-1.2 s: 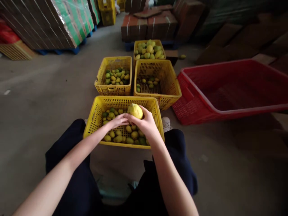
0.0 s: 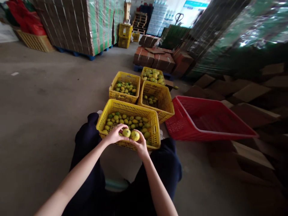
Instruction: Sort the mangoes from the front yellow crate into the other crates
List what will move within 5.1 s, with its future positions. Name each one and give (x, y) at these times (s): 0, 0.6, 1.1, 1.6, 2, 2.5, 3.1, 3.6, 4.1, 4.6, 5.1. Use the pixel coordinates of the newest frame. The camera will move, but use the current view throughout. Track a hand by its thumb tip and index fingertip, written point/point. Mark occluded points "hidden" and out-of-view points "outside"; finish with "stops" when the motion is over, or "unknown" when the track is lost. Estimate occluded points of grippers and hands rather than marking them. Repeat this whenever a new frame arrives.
plump yellow mango: (135, 136) (135, 131) (134, 130) (129, 131) (130, 132) (130, 131) (131, 134) (131, 139) (129, 141) (132, 138) (132, 138)
small yellow mango: (126, 133) (127, 127) (126, 126) (124, 127) (123, 129) (123, 127) (125, 130) (125, 133) (124, 133) (124, 133) (122, 130)
left hand: (130, 139)/(129, 130) (126, 127)/(125, 124) (124, 122)/(124, 123) (126, 122)/(125, 128) (123, 122)/(123, 129) (128, 126)/(125, 127) (128, 126)/(125, 129) (124, 126)/(124, 130) unknown
right hand: (129, 141)/(134, 131) (133, 134)/(135, 130) (136, 132)/(134, 128) (134, 132)/(133, 132) (131, 134)/(129, 133) (133, 132)/(132, 133) (129, 134)/(129, 132) (131, 131)/(130, 135) (131, 131)/(129, 136) (133, 131)/(132, 135) (134, 131)/(133, 132)

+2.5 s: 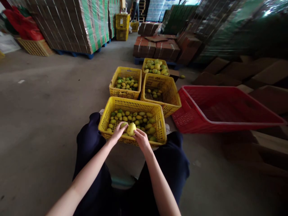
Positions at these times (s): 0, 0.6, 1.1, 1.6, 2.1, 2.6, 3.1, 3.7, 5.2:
plump yellow mango: (131, 129) (133, 131) (133, 137) (131, 139) (134, 136) (135, 136) (136, 136) (134, 133) (132, 136)
small yellow mango: (124, 125) (126, 128) (127, 131) (127, 131) (126, 131) (124, 128) (124, 130) (123, 128) (122, 132)
right hand: (135, 130)/(133, 130) (130, 132)/(131, 130) (132, 128)/(132, 133) (133, 129)/(131, 134) (136, 128)/(135, 132) (136, 128)/(135, 130) (136, 129)/(136, 130) (135, 129)/(135, 129) (124, 137)/(129, 132)

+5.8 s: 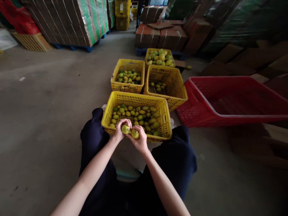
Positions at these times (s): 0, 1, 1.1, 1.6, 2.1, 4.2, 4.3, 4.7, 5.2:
plump yellow mango: (135, 134) (140, 128) (139, 127) (139, 126) (141, 121) (161, 117) (161, 117) (140, 131) (173, 84)
small yellow mango: (126, 129) (127, 122) (128, 123) (126, 123) (124, 117) (133, 99) (136, 83) hidden hidden
left hand: (126, 119)/(127, 127) (125, 117)/(127, 119) (127, 118)/(129, 120) (124, 118)/(128, 119) (123, 113)/(128, 112) (132, 97)/(133, 101) (130, 89)/(132, 93) (128, 128)/(125, 126) (128, 126)/(125, 124)
right hand: (128, 134)/(132, 130) (144, 120)/(141, 123) (144, 120)/(141, 123) (144, 121)/(142, 123) (146, 117)/(143, 120) (171, 111)/(169, 111) (171, 111)/(169, 112) (142, 126)/(142, 129) (178, 93)/(173, 93)

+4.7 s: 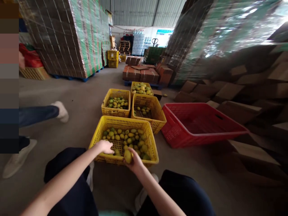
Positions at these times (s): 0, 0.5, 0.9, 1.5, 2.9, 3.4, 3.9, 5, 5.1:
plump yellow mango: (128, 156) (152, 110) (148, 117) stops
round yellow-green mango: hidden hidden hidden hidden (147, 140) (145, 138) (141, 129) (137, 123) (135, 123)
left hand: (114, 152)/(111, 150) (114, 150)/(111, 148) (104, 151)/(102, 147) (122, 137)/(122, 136) unknown
right hand: (128, 149)/(127, 152) (152, 117)/(149, 118) (153, 131)/(150, 127) (149, 141)/(147, 137) (148, 131)/(145, 133) (149, 133)/(144, 134) (145, 126)/(142, 125) (140, 121)/(136, 122) (137, 123)/(136, 122)

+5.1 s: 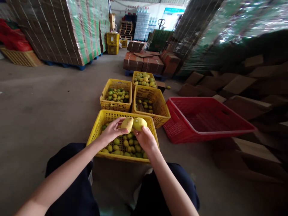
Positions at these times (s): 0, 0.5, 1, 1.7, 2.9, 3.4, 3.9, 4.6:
round yellow-green mango: (140, 124) (139, 126) (135, 128) (139, 127) (134, 125) (132, 128) (135, 128) (138, 134)
elongated pale yellow mango: (127, 124) (127, 125) (122, 124) (126, 126) (122, 122) (117, 120) (122, 121) (122, 133)
left hand: (130, 131)/(128, 121) (130, 133)/(127, 123) (121, 118)/(122, 122) (128, 133)/(128, 120) (120, 114)/(127, 116) (116, 110)/(120, 115) (122, 112)/(126, 114) (127, 124)/(129, 134)
right hand: (142, 125)/(140, 122) (134, 133)/(143, 120) (134, 131)/(136, 124) (132, 133)/(139, 119) (136, 115)/(131, 120) (133, 119)/(132, 122) (138, 121)/(136, 123) (140, 122)/(133, 130)

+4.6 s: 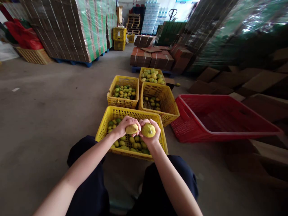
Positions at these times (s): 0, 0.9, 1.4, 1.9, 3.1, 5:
round yellow-green mango: (148, 130) (142, 120) (138, 119) (147, 125) (143, 122) (165, 128)
elongated pale yellow mango: (132, 128) (129, 120) (126, 116) (128, 116) (128, 118) (127, 125)
left hand: (138, 120)/(139, 130) (128, 112)/(135, 115) (124, 109)/(129, 107) (126, 110)/(131, 104) (125, 112)/(129, 107) (127, 117)/(124, 109)
right hand: (150, 118)/(143, 126) (145, 115)/(141, 117) (141, 115)/(138, 115) (151, 117)/(149, 115) (146, 114)/(143, 112) (169, 123)/(167, 120)

